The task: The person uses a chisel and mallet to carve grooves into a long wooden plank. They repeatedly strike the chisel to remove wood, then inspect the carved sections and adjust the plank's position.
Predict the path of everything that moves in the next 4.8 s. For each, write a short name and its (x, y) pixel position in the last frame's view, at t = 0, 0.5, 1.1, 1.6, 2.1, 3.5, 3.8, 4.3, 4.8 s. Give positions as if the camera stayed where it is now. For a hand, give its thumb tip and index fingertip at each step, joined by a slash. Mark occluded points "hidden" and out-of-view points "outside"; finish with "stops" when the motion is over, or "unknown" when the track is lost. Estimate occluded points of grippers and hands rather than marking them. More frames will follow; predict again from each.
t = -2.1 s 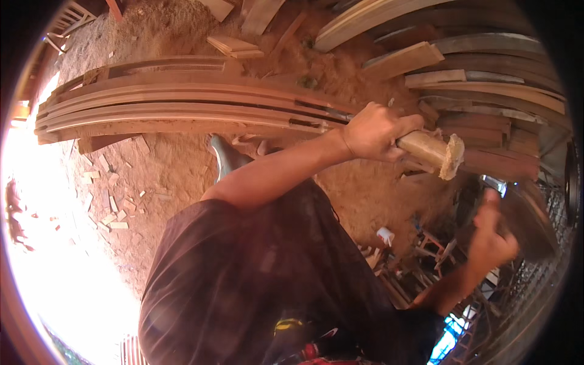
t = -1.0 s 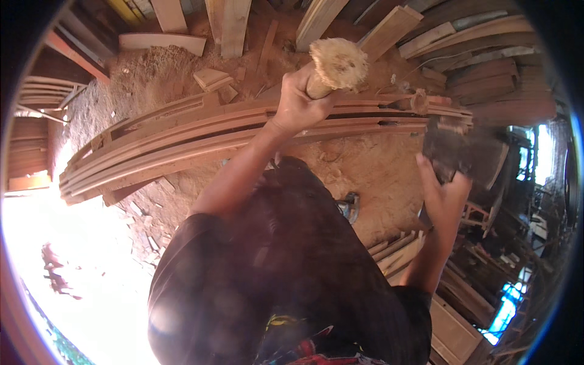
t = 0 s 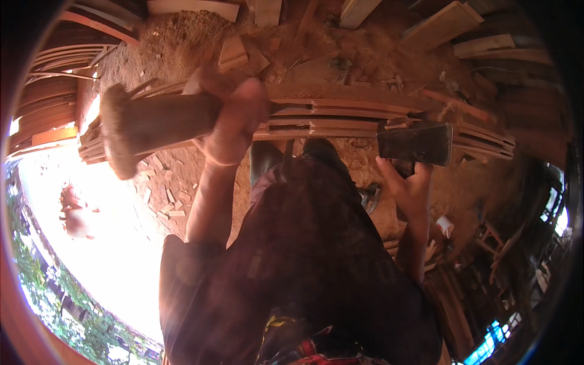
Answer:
large chisel with mushroomed wooden handle: (187, 119) (257, 166) (320, 132) (319, 118) (306, 102) (221, 216) (293, 142) (336, 116) (313, 186)
hatchet used as a mallet: (411, 151) (416, 131) (419, 159) (437, 97) (425, 73) hidden (377, 140) stops
left hand: (246, 87)/(226, 95) (310, 129)/(288, 132) (356, 108)/(359, 91) (363, 95)/(359, 93) (358, 66)/(351, 65) (245, 103)/(230, 100) (251, 100)/(233, 101) (244, 95)/(227, 95) (244, 99)/(227, 99)
right hand: (383, 159)/(389, 149) (392, 143)/(395, 133) (378, 171)/(394, 155) (400, 150)/(433, 138) (397, 109)/(424, 100) (281, 180)/(322, 180) (398, 105)/(411, 128) (436, 86)/(434, 120) (488, 125)/(463, 102)

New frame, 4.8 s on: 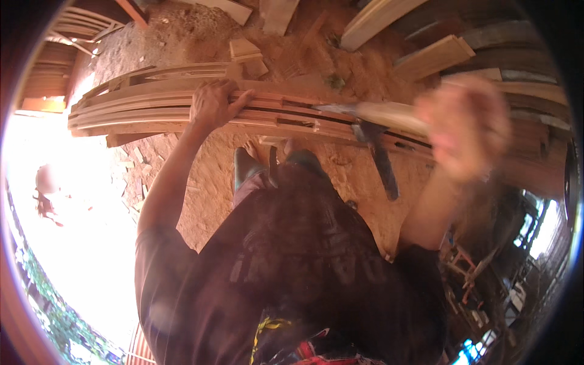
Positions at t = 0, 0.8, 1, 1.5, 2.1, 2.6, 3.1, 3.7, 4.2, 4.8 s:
large chisel with mushroomed wooden handle: (392, 116) (332, 43) (348, 45) (366, 84) (341, 71) (329, 71) (321, 73) (308, 77) (234, 86) (218, 96)
hatchet used as a mallet: (376, 146) (366, 130) (362, 132) (473, 178) (506, 241) (500, 204) (371, 126) (370, 137) stops
left hand: (250, 92)/(232, 91) (339, 40)/(336, 21) (348, 40)/(350, 38) (373, 87)/(367, 77) (359, 82)/(357, 72) (350, 81)/(349, 73) (345, 81)/(344, 69) (255, 81)/(249, 58) (212, 94)/(202, 97) (210, 100)/(202, 105)
right hand: (479, 110)/(462, 96) (361, 153)/(379, 135) (354, 157)/(363, 142) (433, 152)/(434, 166) (562, 178)/(565, 153) (513, 126)/(519, 117) (361, 150)/(369, 136) (381, 93)/(386, 50) (160, 89)/(179, 88) (140, 104)/(146, 94)

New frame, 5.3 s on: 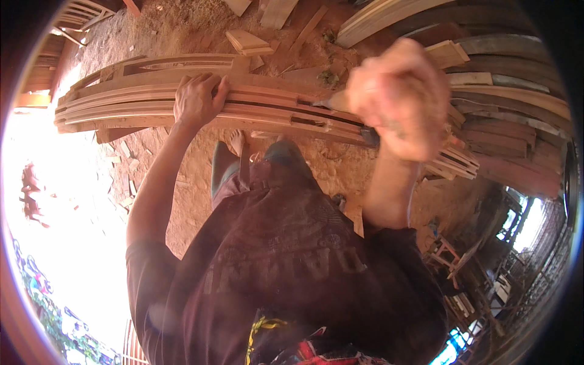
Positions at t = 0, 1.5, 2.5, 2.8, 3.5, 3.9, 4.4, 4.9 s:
large chisel with mushroomed wooden handle: (356, 100) (257, 89) (368, 111) (367, 111) (398, 122) (396, 112) (450, 123) (417, 121)
smaller wooden-handled chisel: hidden (441, 145) (457, 156) hidden hidden hidden hidden hidden
left hand: (225, 81)/(217, 85) (321, 87)/(303, 99) (235, 85)/(224, 80) (236, 86)/(221, 89) stops
right hand: (394, 77)/(375, 77) (437, 134)/(445, 134) (438, 98)/(410, 103) (448, 113)/(427, 124) (469, 128)/(462, 128) (487, 109)/(469, 109) (547, 172)/(539, 161) (513, 138)/(498, 119)

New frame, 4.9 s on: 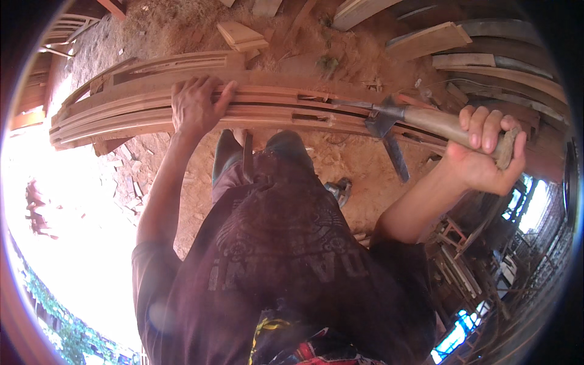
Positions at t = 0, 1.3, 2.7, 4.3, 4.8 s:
large chisel with mushroomed wooden handle: (424, 120) (400, 116) (393, 115) (395, 122) (400, 118)
left hand: (233, 85)/(216, 88) (230, 82)/(216, 84) (242, 71)/(231, 77) (244, 82)/(235, 83) (248, 73)/(236, 79)
right hand: (523, 142)/(510, 123) (413, 112)/(424, 115) (346, 106)/(363, 110) (426, 139)/(413, 110) (423, 139)/(432, 111)

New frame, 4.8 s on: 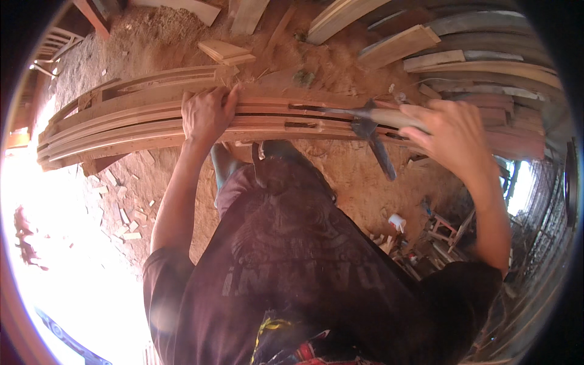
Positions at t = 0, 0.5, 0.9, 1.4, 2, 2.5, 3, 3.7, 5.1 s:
large chisel with mushroomed wooden handle: (383, 117) (383, 120) (402, 123) (283, 3) (296, 111) (302, 95) (313, 103) (317, 81) (316, 102)
hatchet used as a mallet: (372, 137) (372, 137) (372, 137) (351, 128) (434, 92) (456, 68) (479, 60) (385, 25) (498, 39)
left hand: (237, 89)/(224, 96) (234, 92)/(222, 92) (391, 134)/(395, 105) (313, 16)/(319, 7) (322, 65)/(324, 95) (327, 67)/(332, 87) (332, 80)/(323, 82) (342, 70)/(330, 75) (333, 74)/(327, 81)
right hand: (407, 133)/(411, 107) (406, 133)/(406, 111) (447, 127)/(455, 95) (357, 152)/(371, 129) (412, 120)/(417, 109) (430, 85)/(437, 87) (447, 91)/(454, 97) (416, 88)/(424, 77) (445, 81)/(446, 77)

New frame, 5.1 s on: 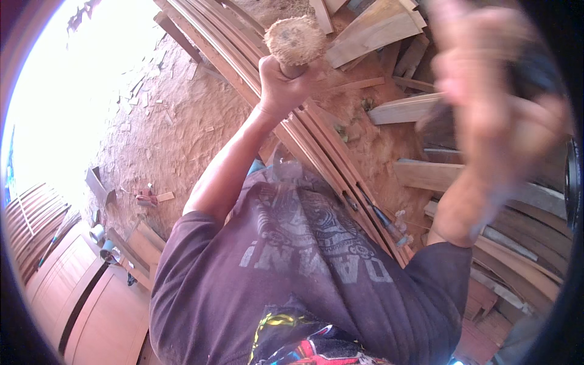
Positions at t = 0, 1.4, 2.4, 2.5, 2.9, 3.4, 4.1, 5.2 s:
large chisel with mushroomed wooden handle: (292, 64) (290, 60) (263, 20) (259, 10) (274, 12) (266, 13) (284, 48) (304, 72)
hatchet used as a mallet: (511, 82) (495, 73) (413, 73) (417, 82) (399, 86) (394, 91) (501, 76) (381, 103)
left hand: (320, 52)/(314, 59) (320, 54)/(315, 61) (303, 9)/(293, 25) (302, 0)/(292, 2) (314, 8)/(291, 6) (305, 4)/(290, 8) (312, 34)/(299, 21) (330, 66)/(326, 58)
right hand: (392, 49)/(402, 56) (394, 41)/(403, 37) (386, 95)/(397, 87) (389, 107)/(399, 103) (377, 111)/(384, 102) (373, 117)/(380, 108) (415, 45)/(425, 62) (339, 122)/(354, 128)

